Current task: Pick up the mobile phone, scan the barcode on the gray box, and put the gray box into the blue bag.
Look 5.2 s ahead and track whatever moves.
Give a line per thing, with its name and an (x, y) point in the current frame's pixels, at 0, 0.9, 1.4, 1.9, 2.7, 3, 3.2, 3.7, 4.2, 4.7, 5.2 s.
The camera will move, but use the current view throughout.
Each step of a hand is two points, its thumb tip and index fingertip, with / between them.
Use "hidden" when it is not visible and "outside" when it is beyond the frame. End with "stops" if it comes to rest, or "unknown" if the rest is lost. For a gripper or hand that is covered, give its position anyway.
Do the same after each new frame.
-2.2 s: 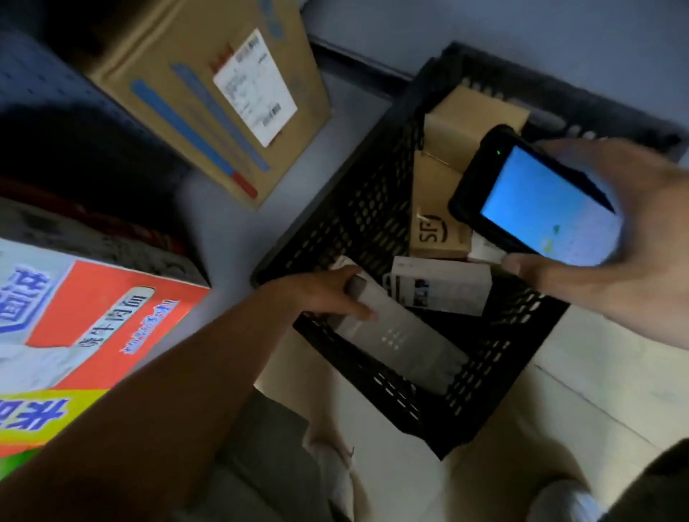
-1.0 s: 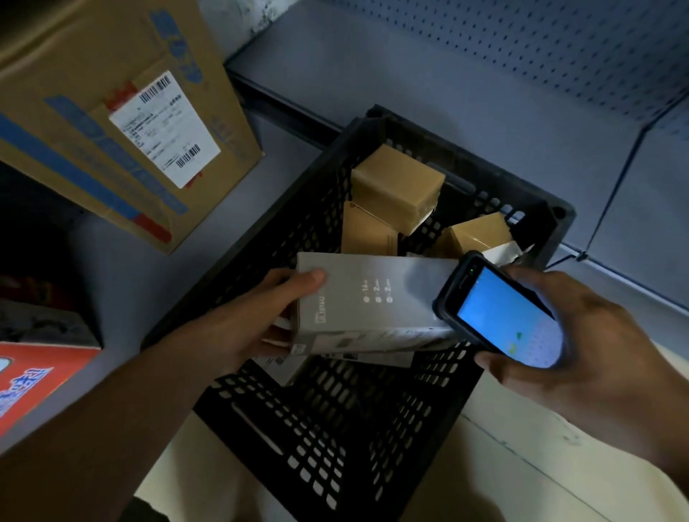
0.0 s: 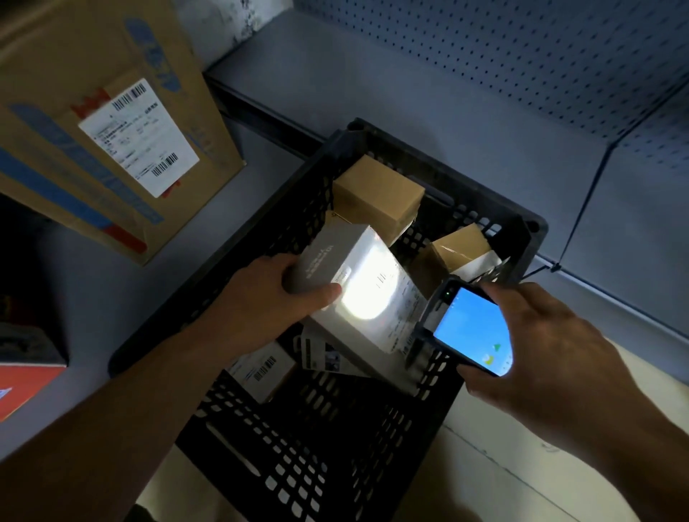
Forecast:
black mobile phone: (472, 328) (447, 294) outside outside outside stops
gray box with shipping label: (366, 301) (306, 262) outside hidden hidden hidden hidden hidden hidden hidden hidden
left hand: (334, 285)/(317, 269) (248, 243)/(236, 228) outside unknown
right hand: (449, 370)/(478, 285) (426, 353)/(441, 259) outside outside unknown

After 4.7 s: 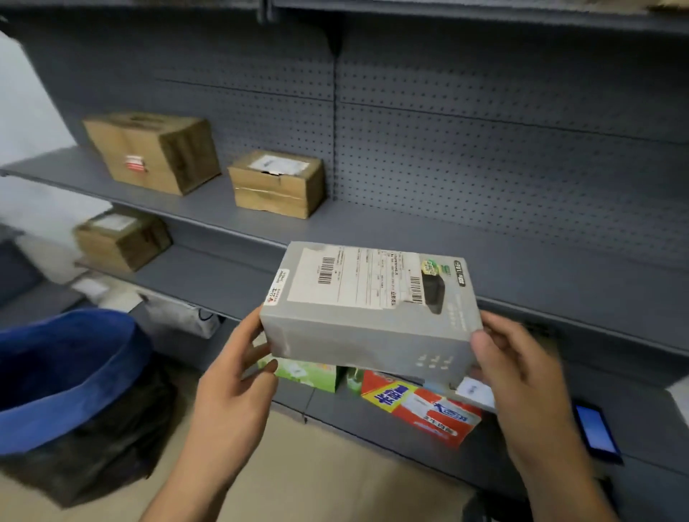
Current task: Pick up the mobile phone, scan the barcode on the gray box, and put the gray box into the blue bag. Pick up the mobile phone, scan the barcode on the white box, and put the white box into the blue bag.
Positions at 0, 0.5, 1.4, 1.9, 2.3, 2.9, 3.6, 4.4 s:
gray box with shipping label: (371, 307) outside outside outside outside outside hidden hidden
left hand: (261, 380)/(280, 307) outside outside outside outside outside (205, 326)/(228, 297) (430, 424)/(452, 413)
right hand: (484, 338)/(473, 311) (103, 280)/(99, 265) (25, 225)/(10, 213) (46, 282)/(27, 273) (46, 309)/(73, 303) (71, 289)/(99, 269) (235, 342)/(264, 320) (471, 497)/(517, 490)

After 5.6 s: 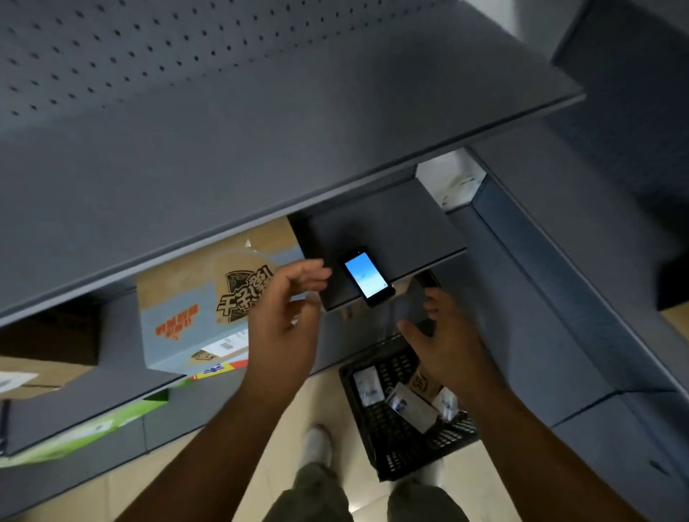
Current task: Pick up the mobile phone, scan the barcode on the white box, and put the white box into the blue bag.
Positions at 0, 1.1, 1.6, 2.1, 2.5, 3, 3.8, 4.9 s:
black mobile phone: (366, 276) (392, 312) (453, 408) (448, 375) (467, 380) (472, 379) (464, 391) (447, 403)
white box with hang tab: (412, 407) (412, 407) (412, 407) (413, 410) (408, 408) (417, 404) (416, 386) (410, 368)
left hand: (307, 296)/(318, 266) (332, 376)/(355, 371) (383, 385)/(395, 382) (392, 401)/(396, 386) (406, 397)/(402, 391) (406, 379)/(408, 379) (407, 369)/(418, 357) (407, 348)/(402, 348)
right hand: (397, 324)/(419, 292) (377, 319)/(403, 311) (441, 415)/(461, 403) (437, 382)/(456, 365) (458, 383)/(479, 371) (462, 382)/(481, 368) (451, 399)/(472, 381) (436, 417)/(456, 391)

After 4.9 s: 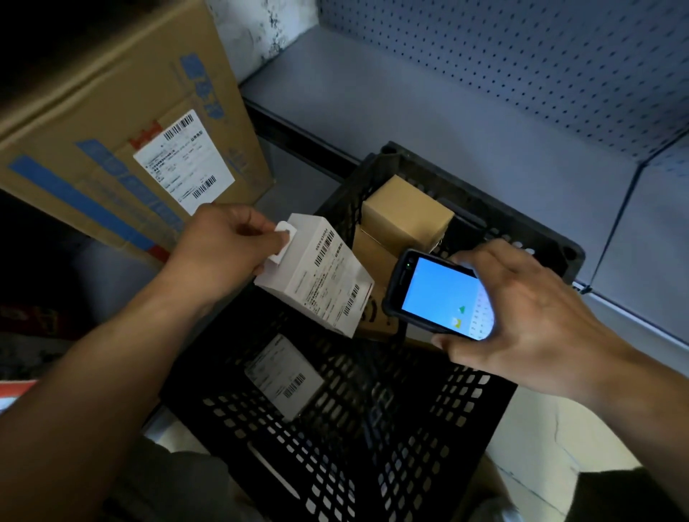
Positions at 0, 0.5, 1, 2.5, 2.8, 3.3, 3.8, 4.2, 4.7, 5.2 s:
black mobile phone: (444, 297) (405, 196) hidden hidden hidden hidden hidden hidden hidden hidden
white box with hang tab: (318, 273) (273, 197) hidden hidden hidden hidden hidden hidden hidden hidden
left hand: (287, 231)/(276, 238) (198, 193)/(203, 205) unknown
right hand: (434, 351)/(446, 259) (383, 258)/(404, 154) unknown

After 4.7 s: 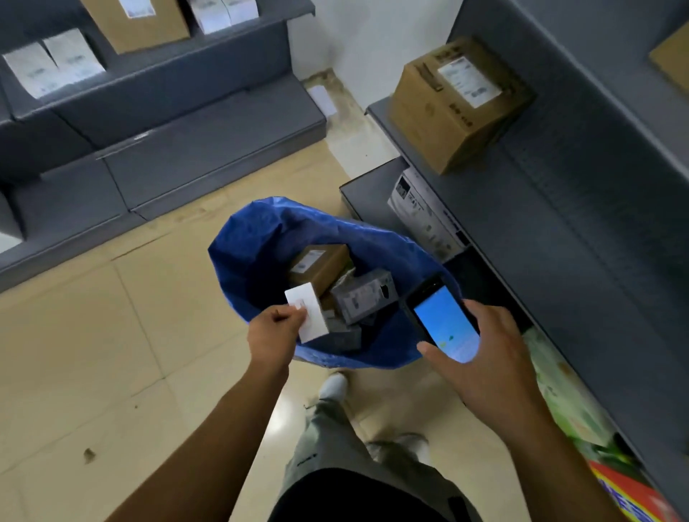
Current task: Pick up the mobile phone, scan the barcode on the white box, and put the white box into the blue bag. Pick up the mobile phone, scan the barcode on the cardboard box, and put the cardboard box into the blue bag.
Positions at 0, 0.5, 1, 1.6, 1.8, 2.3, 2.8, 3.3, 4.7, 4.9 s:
black mobile phone: (445, 322) (515, 369) outside hidden hidden hidden hidden outside outside outside
white box with hang tab: (307, 312) (321, 339) hidden hidden hidden hidden hidden hidden hidden hidden
left hand: (300, 311)/(301, 316) (398, 302)/(405, 282) outside outside outside unknown
right hand: (421, 347)/(461, 301) (487, 392)/(531, 352) outside unknown

